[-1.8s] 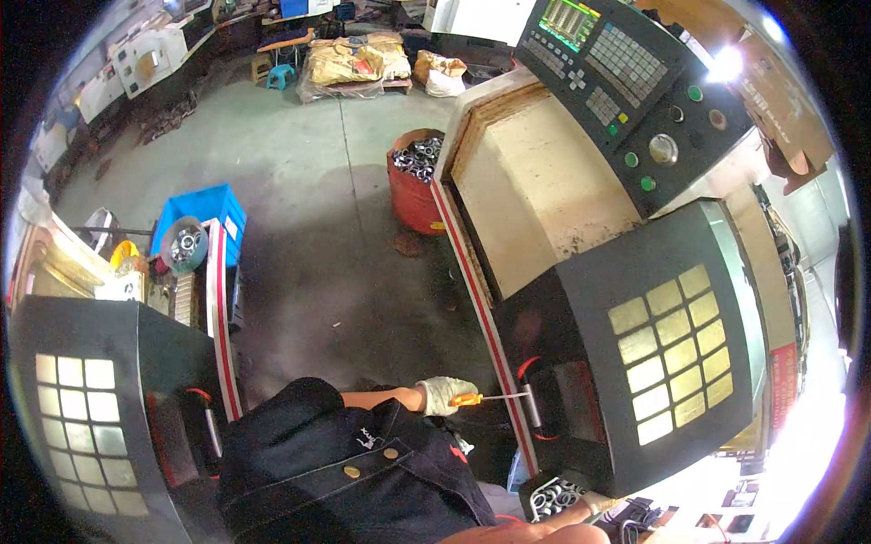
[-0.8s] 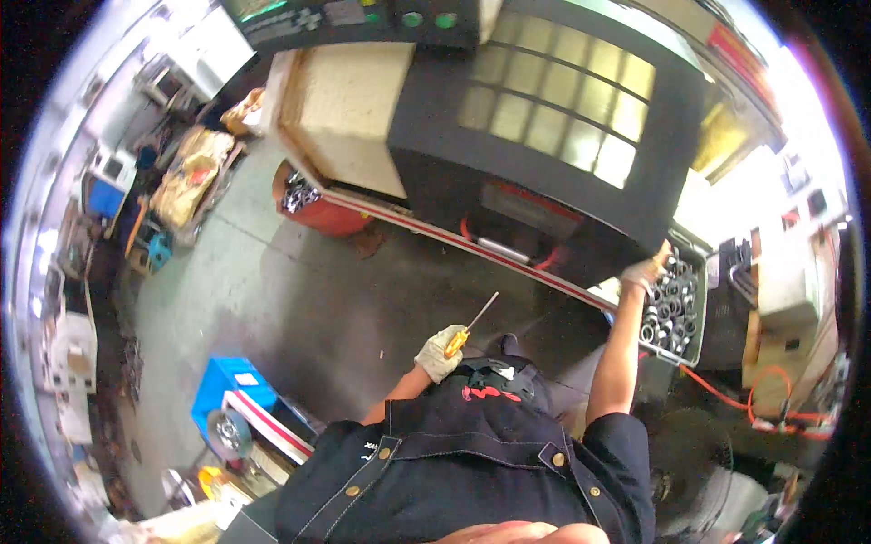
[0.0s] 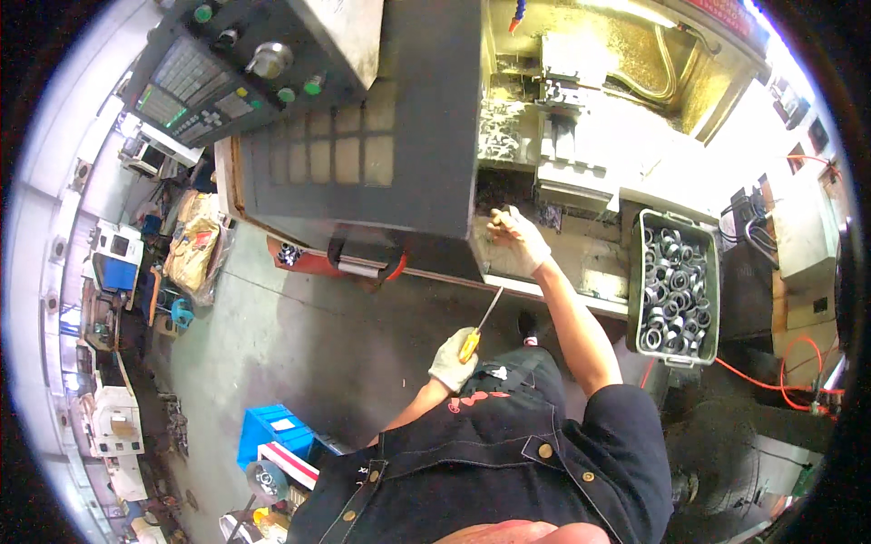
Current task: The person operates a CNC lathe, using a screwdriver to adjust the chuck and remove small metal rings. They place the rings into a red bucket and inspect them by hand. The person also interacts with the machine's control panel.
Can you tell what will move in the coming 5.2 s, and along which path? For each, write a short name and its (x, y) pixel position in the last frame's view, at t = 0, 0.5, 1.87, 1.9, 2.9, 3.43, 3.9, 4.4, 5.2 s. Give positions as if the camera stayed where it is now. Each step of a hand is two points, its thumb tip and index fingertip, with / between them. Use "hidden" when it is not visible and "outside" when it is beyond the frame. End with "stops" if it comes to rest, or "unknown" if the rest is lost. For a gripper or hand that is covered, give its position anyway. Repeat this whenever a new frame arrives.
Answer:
orange air blow gun: (471, 343) (481, 210) (476, 142) (476, 141) (472, 132) (482, 139) (485, 150) (497, 159) (321, 169)
dark sliding lathe door with yellowish grid window: (361, 170) (393, 132) stops
small metal ring blank: (495, 222) (535, 198) (502, 72) (502, 72) (505, 94) (491, 74) (494, 78) (492, 75) (477, 86)
left hand: (473, 354)/(473, 332) (488, 228)/(474, 212) (479, 150)/(468, 154) (479, 150)/(468, 154) (475, 142)/(464, 145) (484, 148)/(474, 151) (490, 159)/(476, 161) (505, 162)/(489, 161) (322, 184)/(311, 148)
right hand: (501, 212)/(497, 218) (513, 227)/(503, 237) (472, 93)/(484, 96) (472, 94)/(484, 96) (494, 105)/(491, 109) (483, 100)/(483, 102) (479, 104)/(484, 100) (480, 100)/(483, 96) (484, 95)/(484, 96)

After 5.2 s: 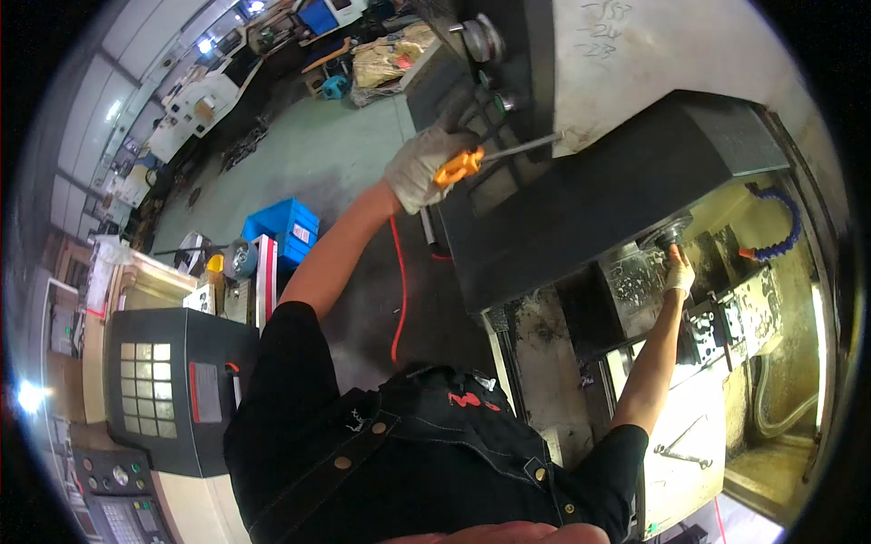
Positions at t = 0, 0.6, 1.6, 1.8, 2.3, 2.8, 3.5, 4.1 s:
orange air blow gun: (464, 165) (463, 157) (508, 159) (469, 198) (384, 311) (324, 322) (286, 319) (282, 331)
dark sliding lathe door with yellowish grid window: (551, 204) (551, 204) (530, 256) (448, 295) (541, 316) (156, 439) stops
small metal ring blank: (668, 241) (675, 243) (662, 258) (662, 258) hidden hidden hidden hidden
small machined metal ring: hidden hidden hidden hidden hidden (398, 313) (283, 253) (257, 282)
left hand: (453, 175)/(474, 140) (462, 158)/(482, 132) (499, 177)/(518, 149) (474, 220)/(487, 179) (387, 324)/(391, 298) (329, 327)/(323, 311) (288, 327)/(287, 319) (285, 339)/(282, 334)
right hand: (672, 244)/(673, 244) (664, 250)/(675, 247) (463, 315)/(475, 300) (481, 329)/(492, 317) (538, 446)/(554, 439) (400, 302)/(400, 292) (281, 236)/(279, 249) (254, 269)/(258, 277)

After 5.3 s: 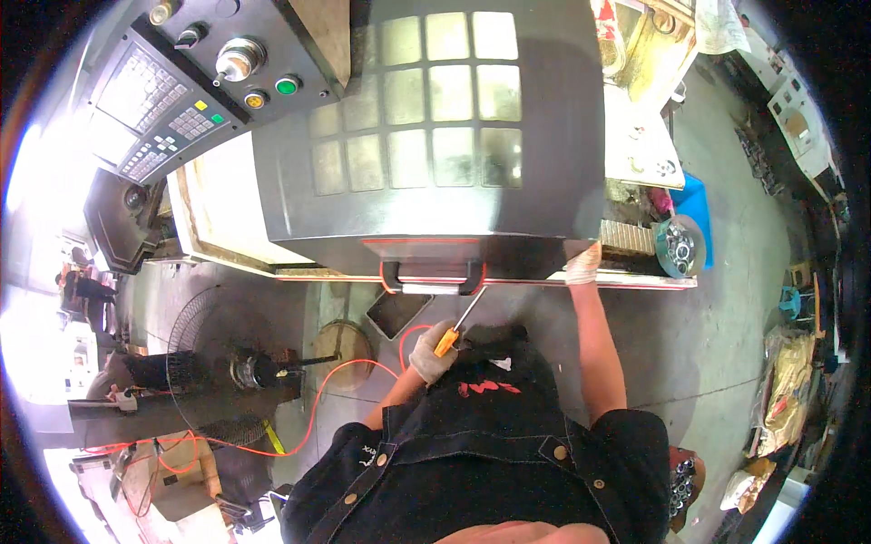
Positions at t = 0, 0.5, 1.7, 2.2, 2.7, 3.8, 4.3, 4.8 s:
orange air blow gun: (448, 340) (455, 337) (443, 193) (451, 148) (453, 164) (457, 167) (446, 145) (446, 148)
gray sliding lathe door with whitish grid window: (429, 163) (345, 169) (348, 155) stops
small machined metal ring: hidden (481, 221) (462, 112) (464, 97) (454, 92) stops
left hand: (451, 348)/(457, 329) (458, 345)/(461, 321) (447, 207)/(435, 194) (455, 165)/(446, 154) (452, 179)/(446, 168) (459, 180)/(452, 168) (448, 162)/(440, 155) (448, 161)/(442, 155)
right hand: (600, 233)/(582, 218) (488, 220)/(476, 218) (462, 98)/(463, 103) (455, 96)/(459, 94) (445, 99)/(450, 90) (446, 104)/(449, 86) (447, 103)/(450, 90) (450, 103)/(452, 94)

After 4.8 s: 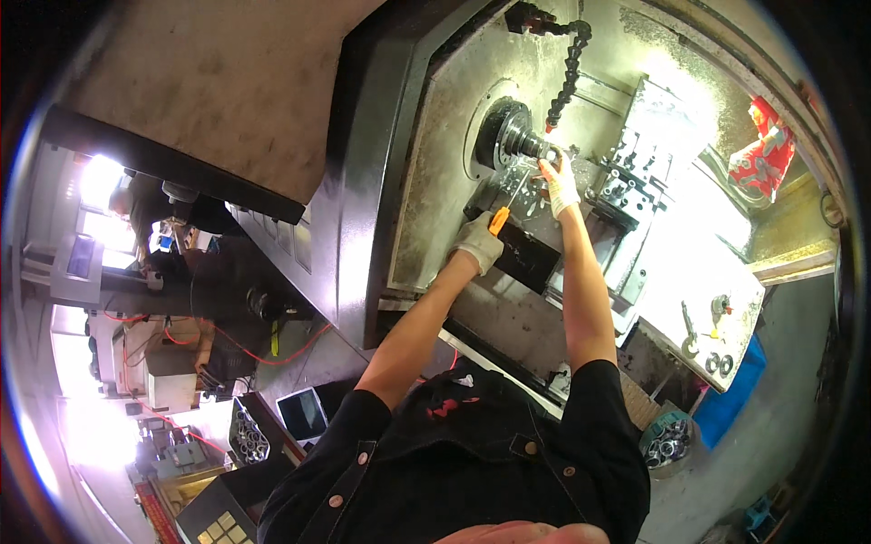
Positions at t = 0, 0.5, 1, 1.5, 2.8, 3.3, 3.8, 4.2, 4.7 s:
orange air blow gun: (499, 219) (496, 209) (495, 232) (487, 249) (258, 254) (287, 255) (267, 274) (386, 433) (488, 499)
gray sliding lathe door with whitish grid window: (335, 238) (335, 238) (335, 238) (335, 238) (335, 238) (335, 238) (306, 226) (362, 270) (471, 342)
small machined metal ring: (551, 156) (550, 149) (550, 150) (548, 146) (539, 143) (533, 148) hidden hidden hidden
small threaded metal ring: hidden hidden hidden hidden hidden hidden (422, 346) (493, 427) (560, 498)
left hand: (492, 236)/(492, 224) (486, 231)/(484, 217) (484, 252)/(488, 234) (478, 267)/(482, 247) (274, 248)/(273, 220) (305, 241)/(303, 216) (302, 263)/(298, 230) (412, 420)/(419, 406) (478, 485)/(492, 477)
right hand: (539, 161)/(551, 147) (536, 158)/(549, 141) (535, 157)/(551, 134) (532, 157)/(546, 135) (538, 140)/(548, 135) (508, 208)/(512, 200) (407, 328)/(414, 316) (466, 378)/(477, 363) (576, 492)/(573, 488)

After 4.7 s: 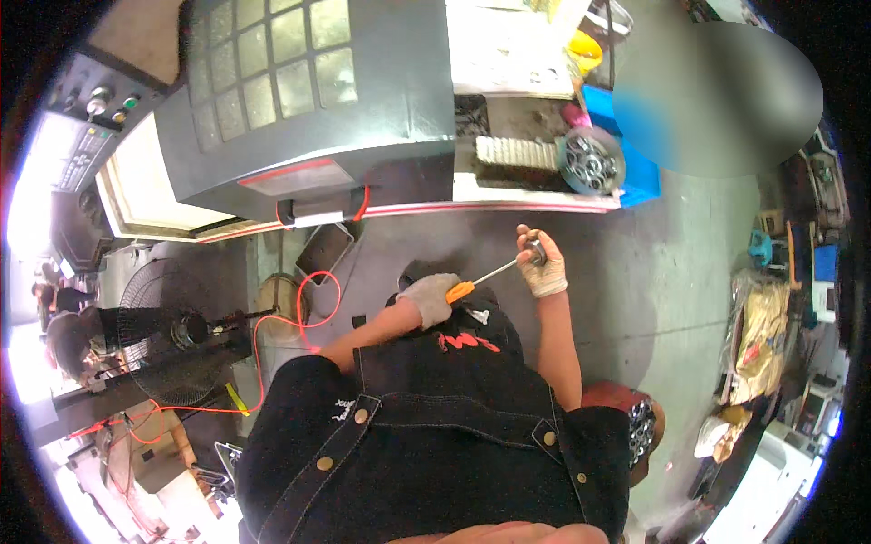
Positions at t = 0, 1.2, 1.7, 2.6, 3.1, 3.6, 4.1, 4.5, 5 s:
orange air blow gun: (461, 290) (549, 322) (502, 302) (340, 219) stops
gray sliding lathe door with whitish grid window: (306, 116) (306, 116) (306, 116) (322, 117) (353, 112) stops
small threaded metal ring: (535, 252) (599, 278) (557, 268) (492, 227) (509, 180) (523, 154) (512, 176) (516, 189) (538, 172)
thick steel ring gauge: hidden hidden hidden hidden (537, 71) (537, 71) (544, 80) (552, 90) (565, 108)
left hand: (450, 304)/(457, 289) (526, 328)/(528, 317) (484, 310)/(495, 297) (362, 228)/(339, 209) (364, 260)/(355, 257) (502, 150)/(522, 152) (490, 168)/(509, 165) (498, 183)/(512, 179) (548, 175)/(539, 159)
right hand: (542, 234)/(536, 233) (610, 262)/(603, 263) (562, 245)/(553, 255) (494, 231)/(491, 212) (509, 190)/(503, 168) (527, 171)/(516, 139) (515, 78)/(513, 63) (516, 78)/(511, 72) (584, 108)/(562, 97)

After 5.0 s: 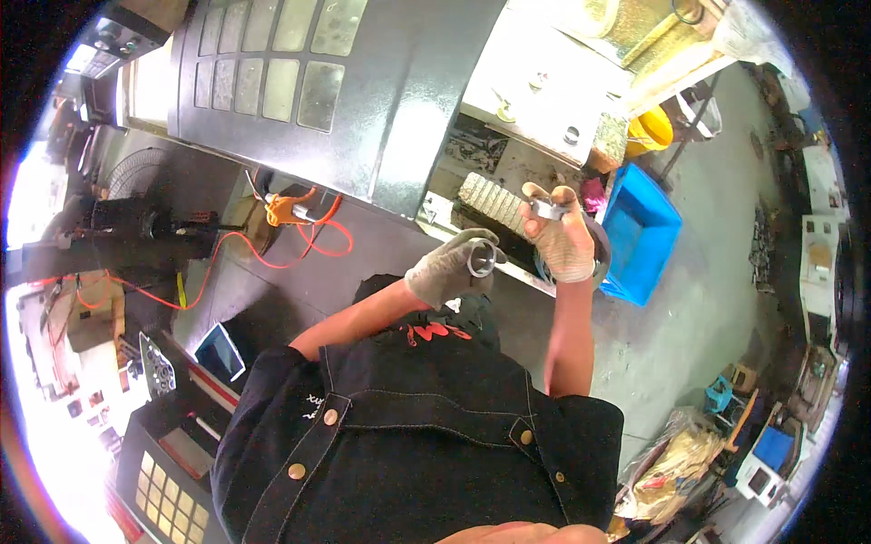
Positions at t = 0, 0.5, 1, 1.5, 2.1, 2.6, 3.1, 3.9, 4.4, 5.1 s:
small threaded metal ring: (482, 257) (439, 266) (367, 283) (328, 299) (340, 295) (341, 295) (342, 297) (342, 301) (327, 306) (338, 274)
thick steel ring gauge: (547, 208) (452, 271) (365, 297) (315, 313) (317, 313) (323, 311) (320, 314) (321, 317) (321, 312) (348, 304)
left hand: (487, 268)/(495, 242) (414, 249)/(464, 251) (349, 301)/(394, 243) (320, 324)/(346, 266) (331, 319)/(356, 266) (331, 318)/(357, 266) (333, 316)/(355, 266) (336, 323)/(355, 272) (305, 296)/(360, 292) (329, 270)/(352, 271)
right hand: (572, 217)/(558, 191) (437, 303)/(462, 260) (369, 331)/(372, 255) (329, 347)/(319, 274) (327, 345)/(319, 274) (339, 339)/(320, 277) (332, 343)/(320, 279) (335, 342)/(321, 284) (328, 325)/(323, 274) (351, 325)/(353, 272)

